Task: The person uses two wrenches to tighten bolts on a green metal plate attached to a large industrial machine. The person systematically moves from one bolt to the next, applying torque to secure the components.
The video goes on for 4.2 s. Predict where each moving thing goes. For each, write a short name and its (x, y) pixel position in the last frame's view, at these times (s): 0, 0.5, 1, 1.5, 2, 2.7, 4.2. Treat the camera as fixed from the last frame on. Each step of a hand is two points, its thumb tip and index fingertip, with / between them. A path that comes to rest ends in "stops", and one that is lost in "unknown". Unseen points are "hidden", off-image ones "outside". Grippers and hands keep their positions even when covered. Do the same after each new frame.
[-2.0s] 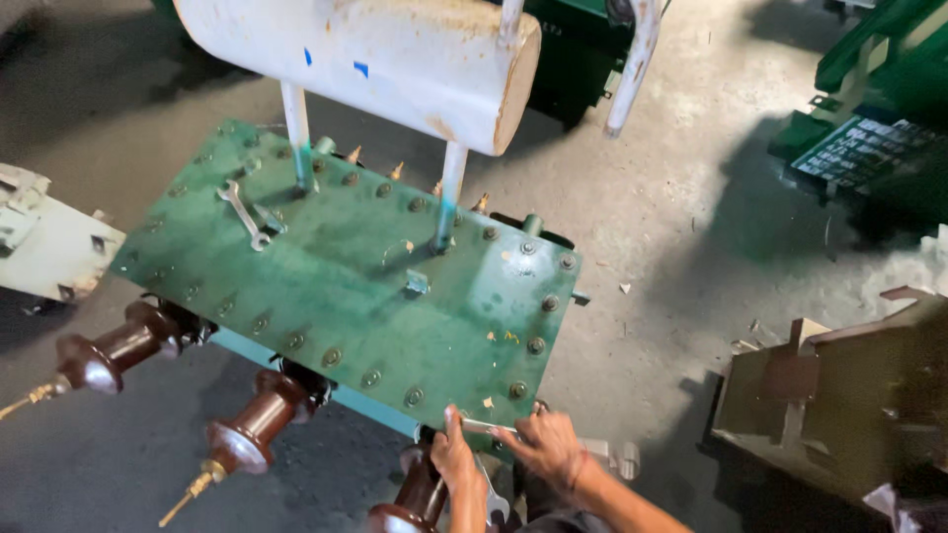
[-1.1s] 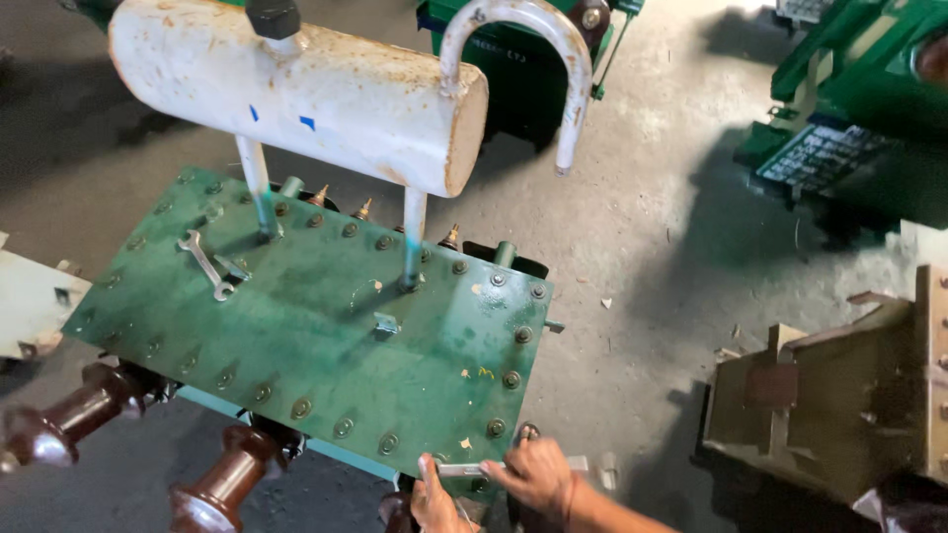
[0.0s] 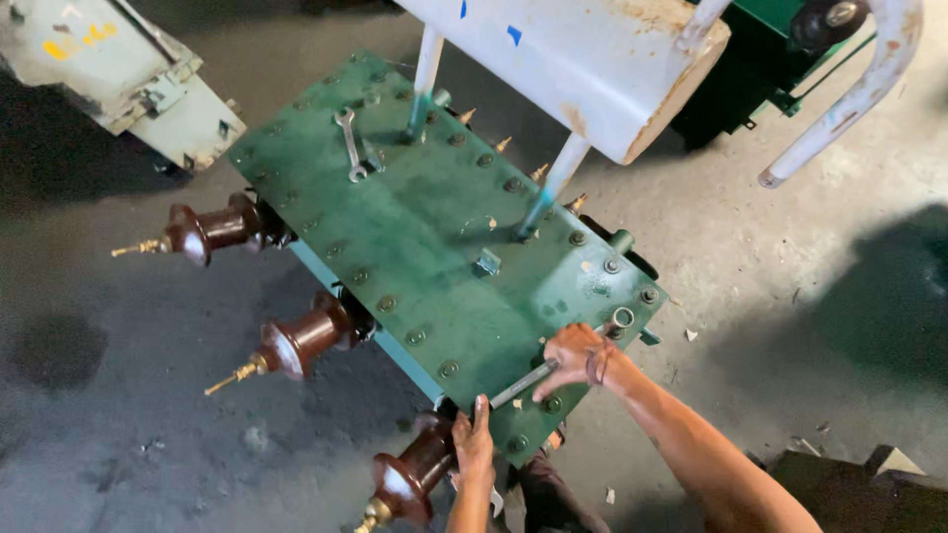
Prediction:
long steel ring wrench: (551, 364) (577, 478) (564, 355) (575, 324) (591, 426) (543, 310) (562, 368)
left hand: (483, 397)/(482, 393) (495, 396)/(496, 392) (529, 423)/(525, 417) (520, 386)/(516, 378) (510, 362)/(510, 360) (503, 378)/(501, 375) (494, 408)/(494, 404)
right hand: (538, 397)/(565, 366) (559, 466)/(596, 472) (560, 385)/(586, 347) (576, 357)/(597, 322) (580, 398)/(608, 399) (535, 339)/(560, 306) (544, 385)/(578, 367)

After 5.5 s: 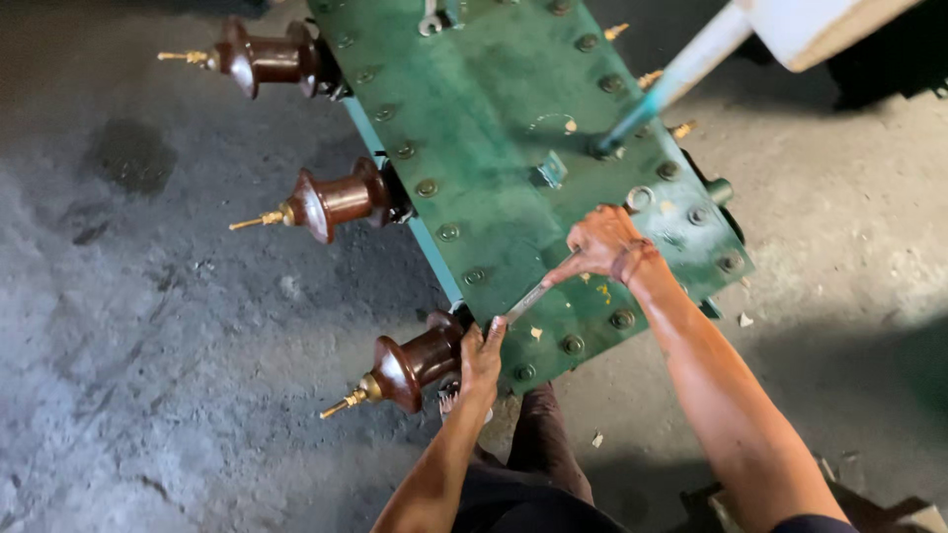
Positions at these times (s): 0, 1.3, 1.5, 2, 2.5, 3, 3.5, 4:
long steel ring wrench: (570, 264) (575, 267) (600, 268) (599, 255) (572, 342) (548, 330) (560, 243) (519, 243)
short open-end steel wrench: hidden hidden (474, 373) (410, 313) (462, 249) (456, 257) (449, 241) hidden
left hand: (501, 320)/(503, 317) (480, 292)/(480, 291) (494, 307)/(495, 310) (425, 297)/(436, 276) (468, 235)/(480, 233) (476, 233)/(485, 231) (477, 222)/(485, 220) (490, 189)/(484, 201)
right hand: (552, 289)/(594, 261) (549, 279)/(589, 268) (569, 274)/(613, 271) (580, 252)/(620, 288) (570, 343)/(568, 374) (541, 322)/(551, 357) (541, 239)/(567, 254) (501, 227)/(522, 254)

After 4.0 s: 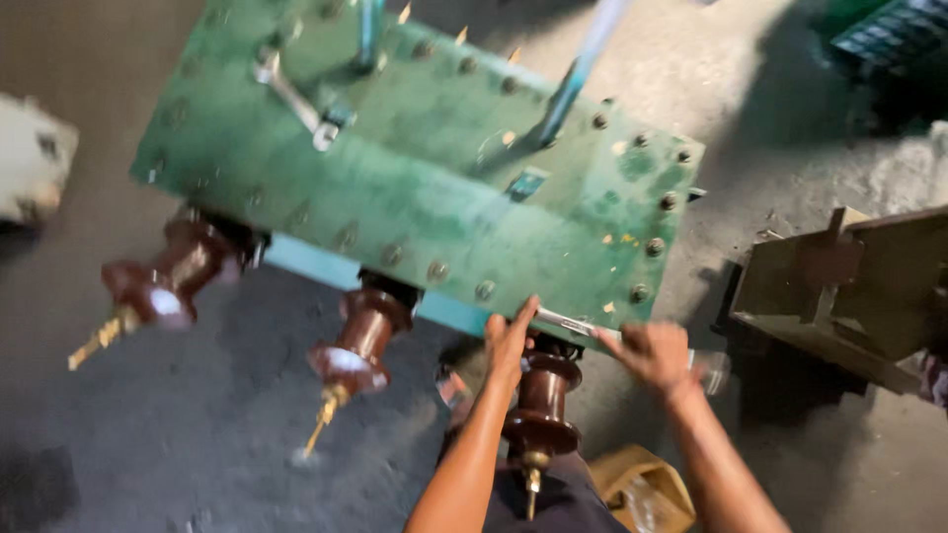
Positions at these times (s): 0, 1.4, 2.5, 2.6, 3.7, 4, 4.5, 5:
long steel ring wrench: (619, 342) (592, 361) (593, 246) (604, 256) (643, 354) (659, 309) (615, 244) (608, 251)
left hand: (537, 304)/(530, 316) (513, 285)/(488, 278) (514, 297)/(511, 296) (508, 307)/(511, 303) (538, 303)/(522, 305) (564, 313)/(537, 301) (558, 320)/(533, 320) (531, 327)/(518, 334)
right hand: (593, 339)/(623, 349) (580, 335)/(603, 343) (574, 258)/(610, 241) (587, 260)/(619, 253) (607, 330)/(650, 351) (637, 323)/(677, 321) (606, 277)/(629, 241) (601, 283)/(632, 237)

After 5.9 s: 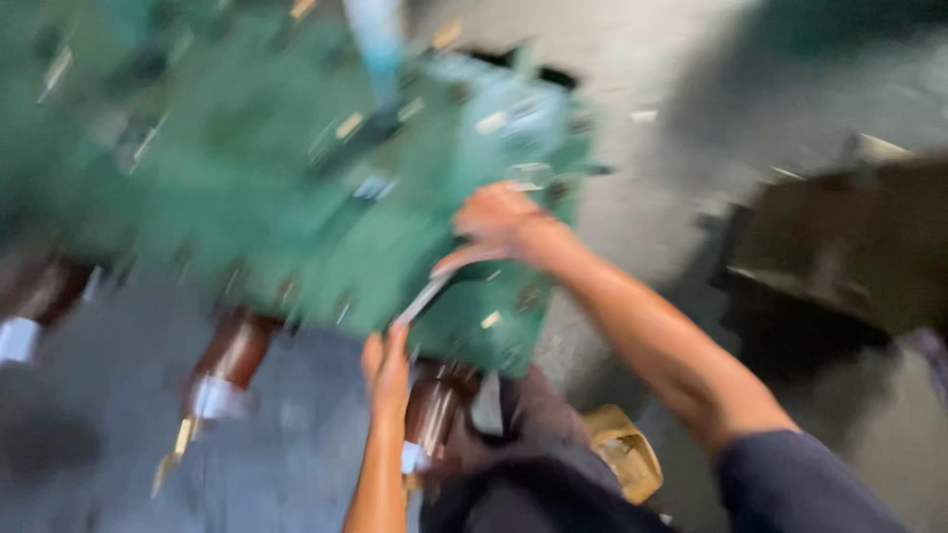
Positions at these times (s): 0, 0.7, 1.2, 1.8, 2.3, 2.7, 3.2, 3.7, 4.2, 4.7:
long steel ring wrench: (462, 255) (541, 193) (531, 203) (526, 194) (516, 220) (557, 267) (462, 149) (475, 162) (422, 75) (477, 145)
left hand: (400, 318)/(403, 322) (424, 238)/(418, 251) (444, 276)/(437, 265) (443, 273)/(432, 266) (437, 285)/(438, 289) (435, 263)/(425, 252) (421, 256)/(415, 254) (407, 249)/(401, 245) (356, 181)/(361, 198) (411, 221)/(408, 238)
right hand: (448, 273)/(489, 234) (501, 223)/(560, 200) (512, 230)/(564, 200) (518, 230)/(555, 184) (500, 242)/(530, 192) (536, 270)/(579, 276) (457, 183)/(486, 129) (461, 183)/(488, 143) (407, 105)/(428, 59) (455, 170)/(495, 133)

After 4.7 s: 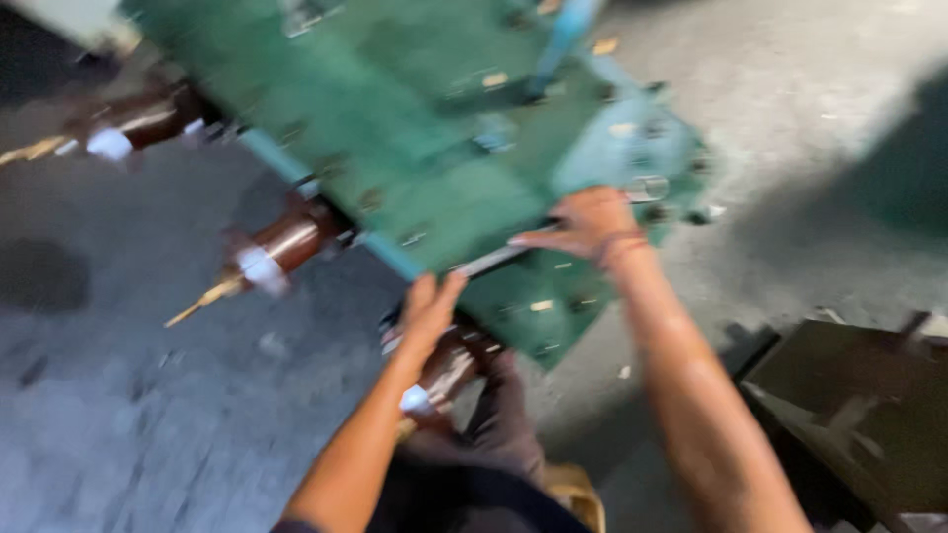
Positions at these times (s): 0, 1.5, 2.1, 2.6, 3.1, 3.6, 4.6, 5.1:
long steel ring wrench: (551, 232) (464, 352) (464, 365) (464, 359) (462, 353) (520, 274) (454, 309) (477, 309)
short open-end steel wrench: hidden hidden (415, 302) (406, 295) (426, 301) (420, 302) (406, 304) (406, 322)
left hand: (461, 271)/(451, 284) (453, 248)/(454, 247) (439, 272)/(451, 276) (433, 268)/(441, 271) (440, 267)/(445, 261) (428, 252)/(428, 264) (423, 217)/(426, 231) (432, 229)/(433, 241)
right hand: (524, 247)/(570, 226) (446, 340)/(462, 362) (447, 352)/(464, 379) (448, 345)/(463, 373) (459, 339)/(468, 366) (483, 272)/(522, 285) (443, 271)/(466, 303) (449, 281)/(479, 307)

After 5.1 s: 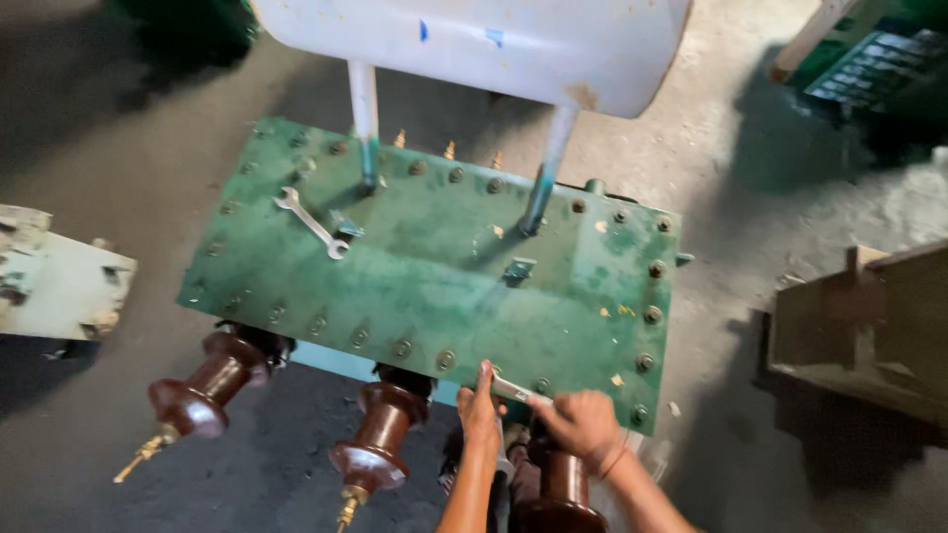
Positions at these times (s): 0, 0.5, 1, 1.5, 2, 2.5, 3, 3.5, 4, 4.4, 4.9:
long steel ring wrench: (563, 413) (574, 372) (569, 336) (564, 334) (568, 305) (582, 386) (576, 296) (596, 321) (576, 307) (585, 287) (585, 348)
short open-end steel wrench: (501, 459) (504, 458) (507, 456) (512, 472) (514, 436) (515, 437) (516, 438) (517, 439) hidden hidden hidden
left hand: (487, 362)/(489, 372) (490, 368)/(492, 375) (494, 367)/(494, 373) (495, 380)/(493, 385) (495, 357)/(487, 355) (501, 329)/(500, 340) (499, 331)/(497, 339) (495, 334)/(493, 346) (500, 349)/(501, 354) (500, 321)/(498, 321) (491, 306)/(493, 310)
right hand: (528, 399)/(563, 411) (534, 386)/(574, 389) (535, 361)/(577, 349) (532, 364)/(574, 345) (545, 354)/(573, 319) (558, 389)/(591, 397) (558, 324)/(578, 300) (571, 347)/(620, 329) (565, 325)/(611, 313) (566, 303)/(607, 293) (569, 338)/(607, 347)

